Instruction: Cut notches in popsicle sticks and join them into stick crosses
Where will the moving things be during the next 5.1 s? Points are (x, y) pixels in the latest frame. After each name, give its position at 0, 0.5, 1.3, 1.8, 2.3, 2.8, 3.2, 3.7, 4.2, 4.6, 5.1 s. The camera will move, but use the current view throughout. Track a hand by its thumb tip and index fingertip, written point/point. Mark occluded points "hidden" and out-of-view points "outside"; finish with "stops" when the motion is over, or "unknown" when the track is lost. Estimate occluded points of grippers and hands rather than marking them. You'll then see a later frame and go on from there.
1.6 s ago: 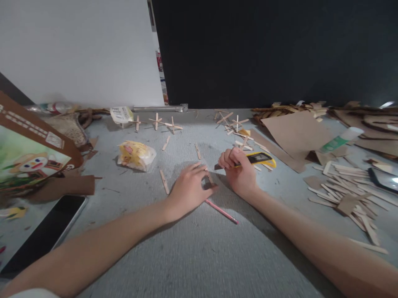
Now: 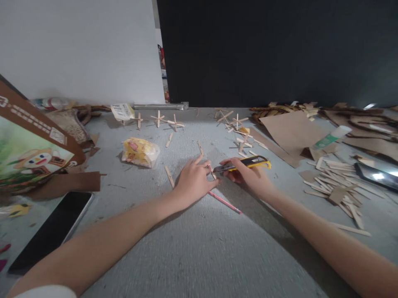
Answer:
yellow and black utility knife: (243, 164) (244, 167) (245, 165) (247, 167) (247, 167) (251, 169) (251, 180) (253, 179) (247, 183) (245, 183) (253, 182)
wooden popsicle stick: (212, 172) (213, 172) (212, 167) (211, 162) (211, 161) (213, 162) (212, 160) (213, 161) (213, 163) (212, 163) (215, 175)
left hand: (220, 181)/(215, 176) (221, 181)/(216, 175) (218, 176)/(214, 158) (216, 169)/(215, 154) (219, 167)/(214, 153) (219, 168)/(215, 152) (219, 168)/(215, 152) (216, 168)/(214, 151) (215, 170)/(217, 153) (214, 171)/(216, 154) (215, 179)/(219, 172)
right hand: (229, 159)/(221, 165) (229, 163)/(226, 165) (231, 159)/(226, 160) (237, 156)/(225, 159) (239, 157)/(226, 160) (242, 157)/(228, 160) (236, 168)/(224, 168) (240, 166)/(226, 166) (234, 174)/(222, 170) (231, 174)/(219, 171) (239, 170)/(226, 169)

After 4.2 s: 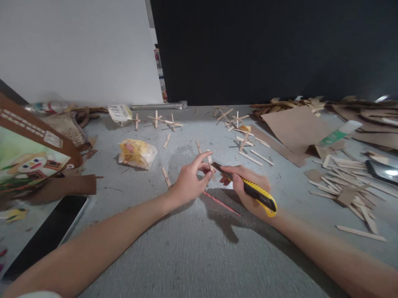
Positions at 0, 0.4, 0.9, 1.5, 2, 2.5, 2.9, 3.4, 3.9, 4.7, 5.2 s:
yellow and black utility knife: (246, 185) (244, 185) (253, 184) (244, 179) (254, 143) (239, 148) (237, 150) (237, 151) (238, 150) (234, 150) (231, 151)
wooden popsicle stick: (211, 164) (210, 164) (213, 177) (213, 175) (216, 174) stops
left hand: (213, 172)/(215, 154) (212, 173)/(214, 154) (214, 180)/(218, 173) (217, 182)/(217, 174) (222, 188)/(212, 151) (219, 188)/(210, 152) (218, 188)/(209, 152) (218, 187)/(211, 152) stops
right hand: (232, 176)/(219, 171) (229, 175)/(217, 172) (238, 172)/(224, 170) (227, 172)/(223, 175) (240, 128)/(245, 149) (223, 140)/(237, 154) (221, 142)/(235, 157) (220, 143)/(236, 158) (221, 142)/(236, 158) (217, 147)/(233, 159) (214, 152)/(229, 160)

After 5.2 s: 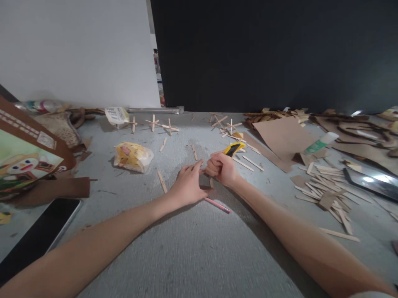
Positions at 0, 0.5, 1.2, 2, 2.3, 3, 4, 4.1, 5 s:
yellow and black utility knife: (225, 157) (224, 157) (229, 157) (230, 156) (218, 166) (217, 165) (211, 167) (212, 168) (205, 168)
wooden popsicle stick: (211, 181) (211, 181) (211, 181) (210, 179) (211, 179) (204, 174) (200, 168) (200, 168) (196, 171)
left hand: (212, 192)/(206, 160) (212, 191)/(205, 161) (215, 192)/(208, 160) (213, 189)/(208, 159) (213, 190)/(206, 162) (200, 167)/(203, 167) (197, 161)/(194, 177) (197, 161)/(195, 177) (198, 173)/(199, 181)
right hand: (209, 158)/(223, 165) (208, 157)/(222, 164) (217, 151)/(228, 159) (216, 147)/(228, 157) (207, 173)/(210, 172) (212, 171)/(213, 173) (216, 168)/(206, 167) (216, 168)/(207, 167) (209, 174)/(202, 170)

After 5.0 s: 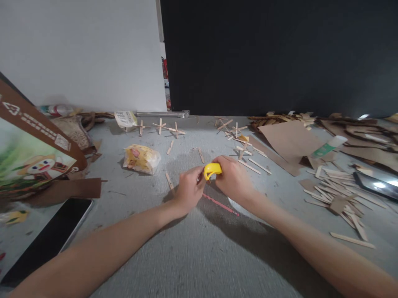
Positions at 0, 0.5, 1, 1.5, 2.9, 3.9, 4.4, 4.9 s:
yellow and black utility knife: (213, 170) (229, 162) (225, 173) (231, 164) (235, 155) (248, 156) (240, 160) (240, 159)
wooden popsicle stick: (204, 173) (207, 161) (206, 166) (205, 168) (208, 167) (217, 182) stops
left hand: (206, 175)/(207, 182) (198, 157)/(202, 171) (200, 161)/(198, 179) (197, 160)/(198, 179) (199, 159)/(198, 176) (221, 192)/(218, 175) (218, 192)/(215, 169) (218, 191)/(215, 171)
right hand: (218, 176)/(210, 172) (221, 157)/(212, 158) (213, 168)/(212, 170) (206, 166)/(215, 175) (212, 160)/(222, 173) (236, 144)/(246, 160) (227, 153)/(236, 166) (226, 151)/(235, 166)

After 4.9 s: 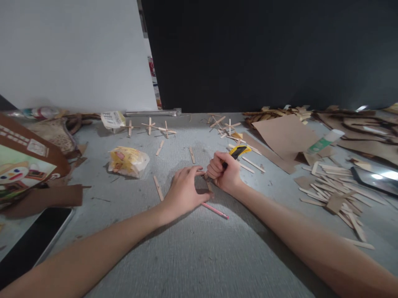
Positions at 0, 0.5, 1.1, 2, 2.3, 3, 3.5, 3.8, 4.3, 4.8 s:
yellow and black utility knife: (229, 160) (224, 161) (226, 163) (226, 167) (225, 168) (224, 167) (226, 181) (218, 187) (215, 188) (233, 182)
wooden popsicle stick: (209, 185) (209, 186) (209, 186) (207, 185) (207, 184) (205, 182) (203, 181) (200, 170) (197, 167) (188, 165)
left hand: (208, 194)/(205, 172) (214, 196)/(206, 172) (213, 197)/(205, 169) (209, 197)/(208, 168) (210, 192)/(205, 167) (212, 194)/(206, 168) (202, 188)/(209, 171) (196, 185)/(198, 162) (203, 181)/(205, 171) (202, 171)/(189, 170)
right hand: (214, 152)/(224, 168) (205, 156)/(221, 171) (204, 158)/(220, 174) (205, 159)/(218, 176) (204, 159)/(217, 177) (206, 158)/(220, 176) (203, 175)/(209, 180) (199, 180)/(200, 179) (201, 178)/(197, 176) (216, 178)/(210, 163)

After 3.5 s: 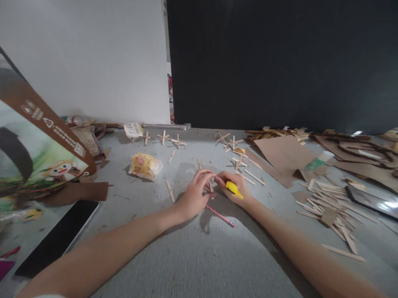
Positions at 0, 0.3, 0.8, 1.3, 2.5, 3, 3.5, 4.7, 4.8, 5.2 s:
yellow and black utility knife: (231, 187) (224, 192) (222, 193) (238, 188) (226, 193) (227, 193) (226, 193) (229, 187) (229, 186) (225, 179)
wooden popsicle stick: (211, 186) (209, 177) (207, 174) (199, 171) (198, 171) (198, 171) (199, 172) (196, 170) stops
left hand: (210, 193)/(217, 178) (205, 190)/(208, 169) (211, 187)/(213, 178) (211, 177)/(199, 176) (208, 178)/(199, 176) (206, 180)/(198, 176) (204, 181)/(198, 178) (203, 169)/(197, 174) stops
right hand: (212, 181)/(216, 186) (208, 185)/(209, 185) (209, 184)/(206, 182) (224, 183)/(218, 171) (218, 186)/(206, 178) (217, 186)/(206, 178) (216, 186)/(204, 179) (218, 182)/(210, 175) (218, 182)/(211, 175) (215, 176)/(210, 167)

